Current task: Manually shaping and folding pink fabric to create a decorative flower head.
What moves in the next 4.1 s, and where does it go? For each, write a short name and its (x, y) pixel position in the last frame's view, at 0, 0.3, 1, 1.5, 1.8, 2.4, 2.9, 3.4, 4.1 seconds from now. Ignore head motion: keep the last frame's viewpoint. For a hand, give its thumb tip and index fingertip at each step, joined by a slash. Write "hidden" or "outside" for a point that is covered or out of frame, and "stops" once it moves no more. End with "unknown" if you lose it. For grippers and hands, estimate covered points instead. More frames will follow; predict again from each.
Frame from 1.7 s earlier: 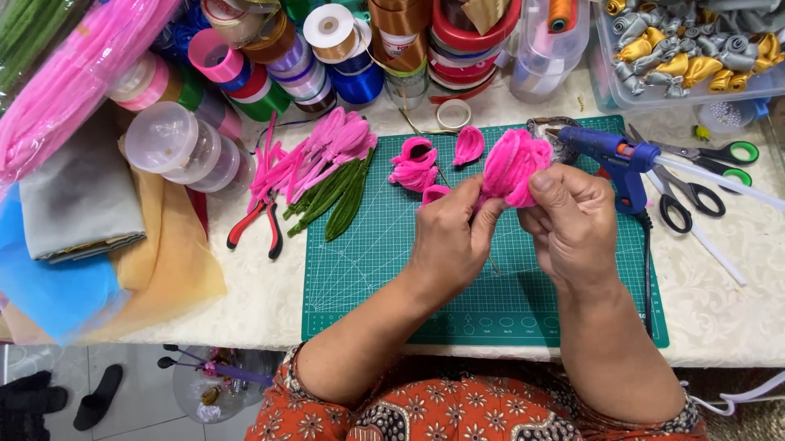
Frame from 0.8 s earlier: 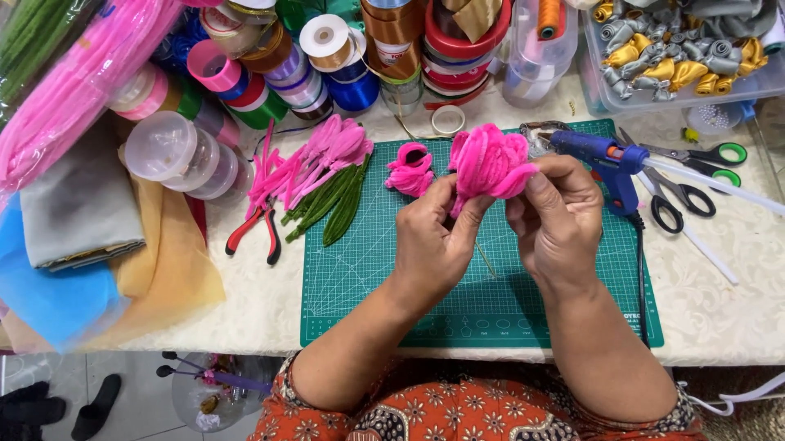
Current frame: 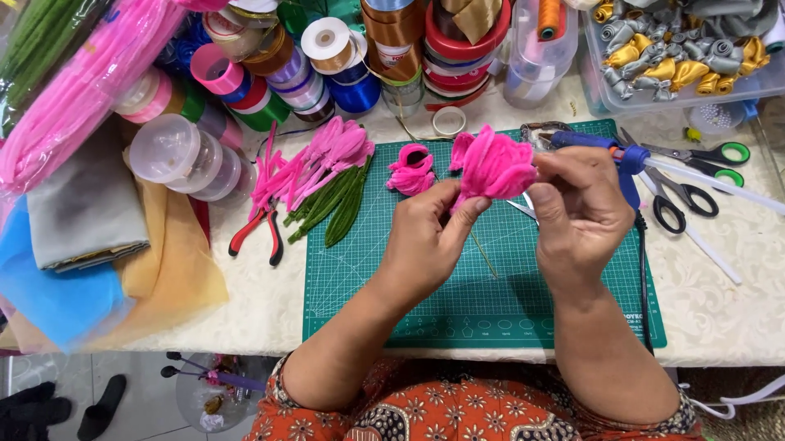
left hand: (482, 196)/(475, 218) (481, 197)/(481, 217) (491, 205)/(490, 232) (485, 199)/(489, 203) (488, 197)/(490, 199) (488, 197)/(491, 195) (476, 194)/(482, 192) (486, 195)/(490, 206) (496, 202)/(497, 229)
right hand: (534, 177)/(543, 155) (534, 173)/(530, 171) (548, 169)/(541, 147) (514, 186)/(506, 177) (513, 193)/(495, 191) (520, 192)/(504, 189) (511, 193)/(496, 206) (521, 201)/(496, 191) (510, 202)/(482, 198)

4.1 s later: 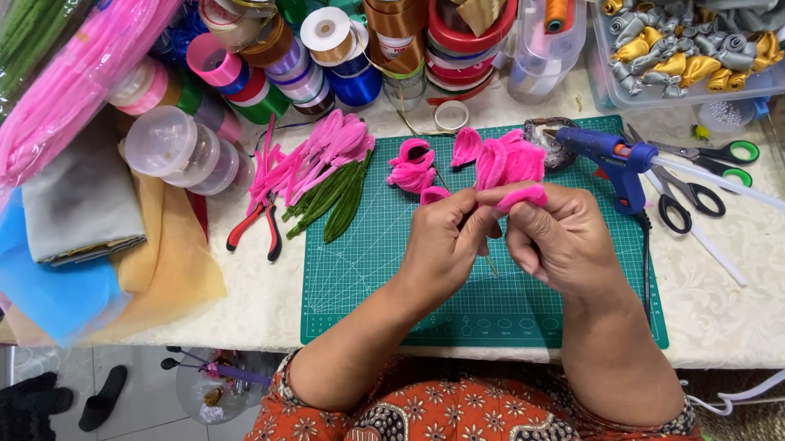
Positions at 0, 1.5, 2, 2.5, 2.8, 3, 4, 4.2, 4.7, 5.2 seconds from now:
pink pipe-cleaner flower on wire stem: (509, 169) (514, 161) (518, 170) (514, 189) (508, 197) (513, 193) (514, 178) (518, 179) (522, 180) (529, 176)
left hand: (499, 199)/(500, 227) (501, 192)/(496, 222) (505, 198)/(497, 225) (497, 221)/(491, 228) (503, 234)/(472, 248) (511, 241)/(491, 228) (503, 212)/(497, 233) (507, 216)/(497, 240) (504, 210)/(496, 217) (511, 201)/(499, 212)
right hand: (514, 200)/(485, 195) (525, 188)/(491, 201) (535, 196)/(516, 193) (586, 197)/(577, 182) (546, 229)/(560, 188) (534, 220)/(552, 171) (539, 221)/(518, 200) (537, 224)/(519, 202) (539, 216)/(521, 204) (549, 210)/(524, 206)

